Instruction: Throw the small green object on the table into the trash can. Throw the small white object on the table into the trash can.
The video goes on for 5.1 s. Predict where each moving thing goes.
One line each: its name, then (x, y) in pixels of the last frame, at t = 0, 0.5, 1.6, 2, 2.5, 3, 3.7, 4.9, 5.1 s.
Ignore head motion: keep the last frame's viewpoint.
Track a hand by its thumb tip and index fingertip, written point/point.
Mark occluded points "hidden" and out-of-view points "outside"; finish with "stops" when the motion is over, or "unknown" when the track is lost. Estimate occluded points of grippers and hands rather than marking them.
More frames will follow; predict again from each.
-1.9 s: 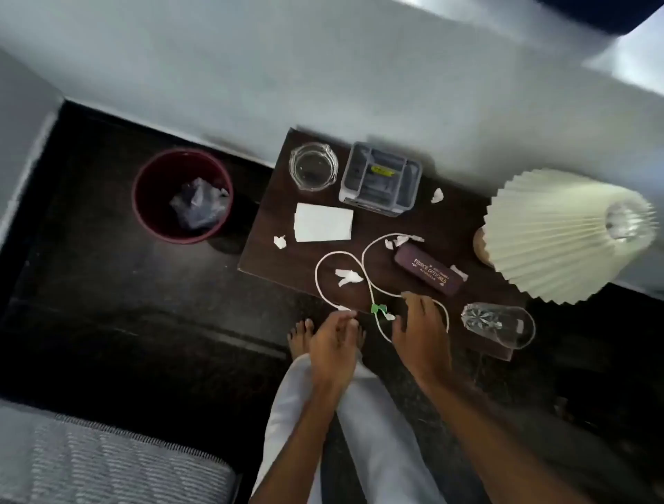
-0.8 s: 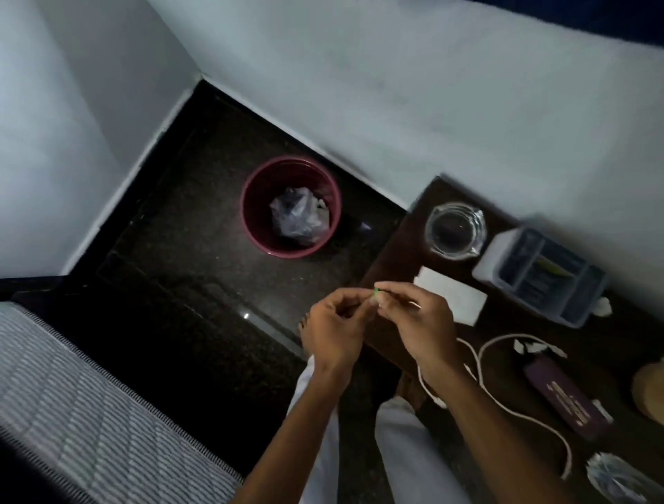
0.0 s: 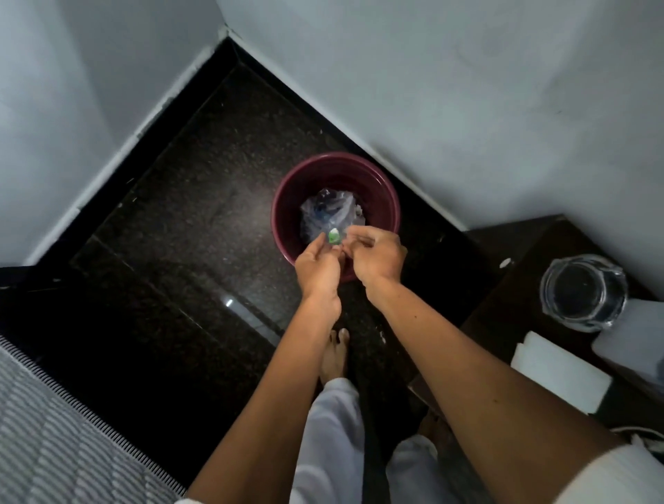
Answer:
small white paper scrap: hidden hidden (462, 348) (406, 290) (352, 241) hidden hidden hidden hidden
small white paper scrap: (639, 443) (639, 443) (639, 443) (639, 443) (639, 443) (639, 443) (639, 443) (634, 426) (632, 426)
left hand: (339, 254)/(324, 239) (420, 341)/(426, 327) (454, 357)/(463, 349) (398, 294)/(401, 292) (345, 263)/(342, 253) (454, 306)/(464, 293) (645, 460)/(656, 455) (636, 431)/(623, 429) (629, 432)/(628, 434)
right hand: (356, 242)/(352, 231) (465, 359)/(462, 343) (470, 356)/(469, 340) (415, 296)/(413, 286) (361, 258)/(360, 247) (467, 333)/(462, 319) outside outside outside/(663, 432)

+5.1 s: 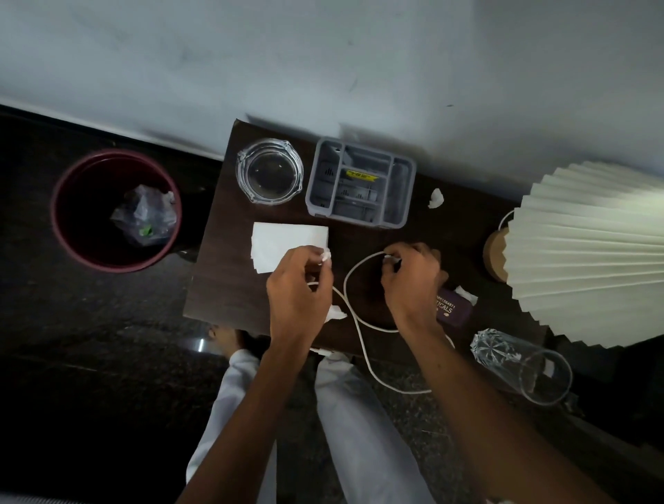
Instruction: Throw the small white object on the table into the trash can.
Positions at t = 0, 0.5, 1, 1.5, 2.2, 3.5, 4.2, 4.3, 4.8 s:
small white paper scrap: (326, 255) (247, 257) (113, 239) (77, 221) hidden hidden hidden hidden hidden
small white paper scrap: (393, 259) (321, 261) (144, 231) (115, 217) hidden hidden hidden hidden hidden
larger white paper scrap: (336, 314) (336, 314) (336, 314) (336, 314) (336, 314) (324, 305) (194, 272) (172, 264) (122, 222)
left hand: (324, 260)/(321, 262) (254, 258)/(245, 251) (113, 242)/(115, 238) (83, 229)/(83, 226) (117, 234)/(115, 224) (307, 308)/(316, 297) (178, 275)/(178, 272) (157, 272)/(158, 265) (103, 236)/(108, 226)
right hand: (391, 260)/(388, 249) (326, 256)/(326, 250) (145, 228)/(147, 223) (124, 217)/(104, 215) (149, 239)/(144, 231) (323, 308)/(325, 295) (195, 274)/(185, 264) (164, 269)/(164, 256) (110, 220)/(109, 218)

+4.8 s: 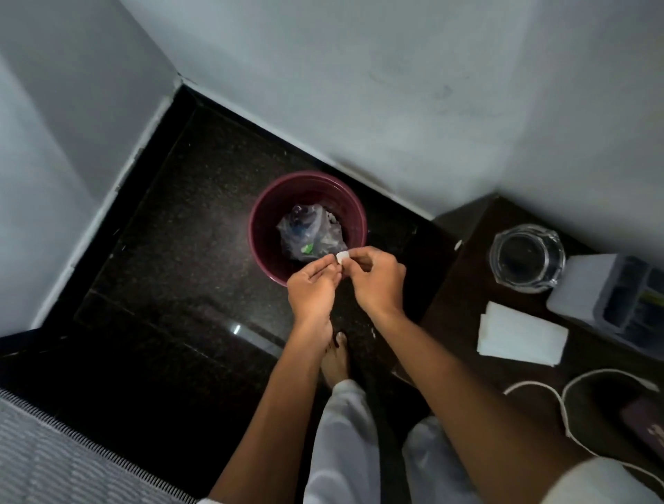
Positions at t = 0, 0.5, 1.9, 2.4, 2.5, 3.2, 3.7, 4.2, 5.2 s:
larger white paper scrap: (342, 257) (323, 238) hidden hidden hidden hidden hidden hidden hidden
small white paper strip: outside outside outside outside outside outside outside outside (594, 366)
left hand: (334, 269)/(333, 259) (311, 270)/(307, 255) outside outside outside outside outside outside (601, 368)/(603, 365)
right hand: (347, 258)/(344, 255) (327, 252)/(327, 239) outside outside outside outside outside outside outside

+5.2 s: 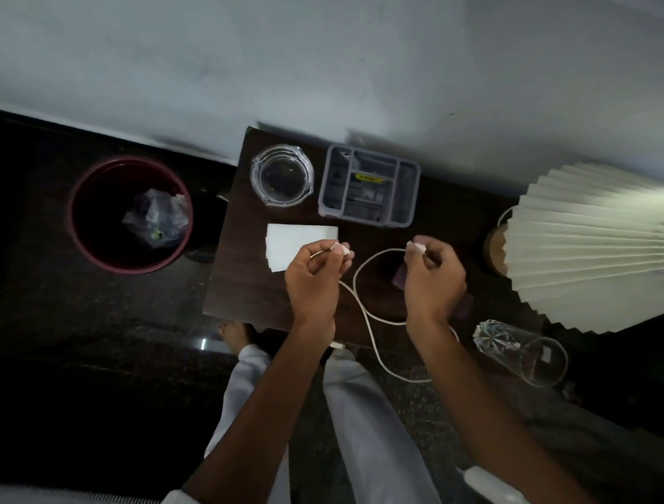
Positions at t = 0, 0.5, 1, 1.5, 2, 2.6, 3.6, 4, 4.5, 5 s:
small white paper strip: (340, 249) (187, 259) (154, 245) (132, 235) hidden hidden hidden hidden hidden hidden
small white paper scrap: (418, 247) (222, 245) (140, 224) hidden hidden hidden hidden hidden hidden hidden
small white paper scrap: hidden hidden hidden hidden hidden hidden (405, 219) (414, 254) (331, 262) (205, 245)
left hand: (339, 249)/(338, 246) (187, 262)/(186, 254) (97, 235)/(102, 237) (122, 249)/(125, 240) (146, 239)/(147, 229) (355, 269)/(365, 261) (402, 247)/(408, 234) (401, 255)/(406, 247) (331, 268)/(328, 265) (202, 255)/(196, 243)
right hand: (412, 244)/(417, 236) (222, 247)/(221, 237) (138, 224)/(142, 224) (163, 238)/(158, 225) (174, 243)/(171, 230) (396, 266)/(398, 254) (413, 216)/(411, 215) (422, 254)/(420, 250) (344, 262)/(334, 258) (216, 245)/(218, 239)

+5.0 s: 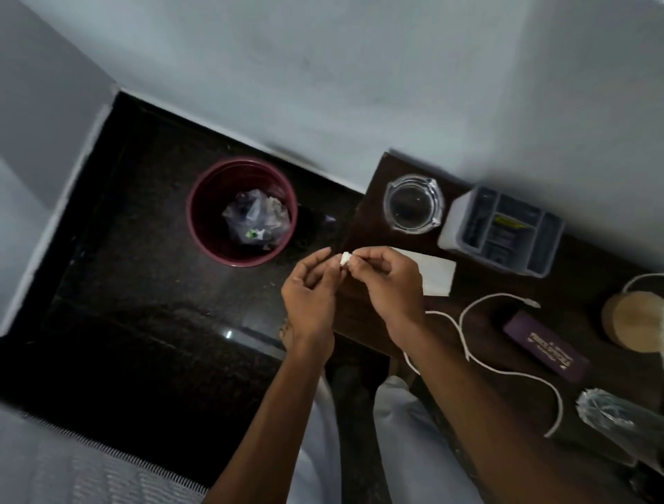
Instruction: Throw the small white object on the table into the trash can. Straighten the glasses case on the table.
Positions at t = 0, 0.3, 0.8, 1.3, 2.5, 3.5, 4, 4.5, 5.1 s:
small white paper scrap: (345, 259) (285, 242) (237, 223) (228, 216) hidden hidden hidden hidden hidden
maroon glasses case: (546, 347) (546, 347) (546, 347) (546, 347) (546, 347) (551, 339) (575, 307) (572, 284) (575, 275)
left hand: (337, 267)/(331, 254) (287, 252)/(284, 244) (237, 238)/(235, 230) (240, 232)/(240, 224) (504, 320)/(508, 314) (520, 320)/(510, 309) (536, 297)/(524, 286) (545, 306)/(522, 275) (556, 302)/(527, 260)
right hand: (353, 260)/(354, 255) (294, 245)/(290, 239) (254, 229)/(248, 223) (262, 226)/(253, 222) (583, 369)/(589, 353) (575, 346)/(596, 343) (611, 312)/(621, 313) (602, 296)/(587, 306) (601, 290)/(619, 295)

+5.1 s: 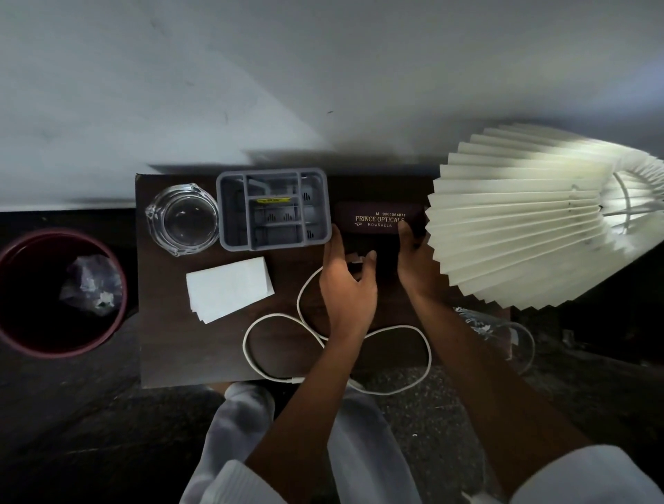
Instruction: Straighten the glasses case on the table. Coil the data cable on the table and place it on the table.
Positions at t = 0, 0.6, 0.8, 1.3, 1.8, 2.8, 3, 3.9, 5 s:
white data cable: (319, 337) (319, 337) (319, 337) (318, 335) (299, 345) (208, 478) outside outside outside
left hand: (370, 253)/(331, 223) (352, 271)/(347, 249) (314, 288)/(322, 278) (279, 324)/(286, 316) (304, 359)/(328, 352) outside outside outside unknown
right hand: (406, 222)/(432, 215) (404, 250)/(424, 240) (382, 278)/(388, 261) (355, 278)/(360, 272) (305, 388)/(319, 379) outside outside outside outside

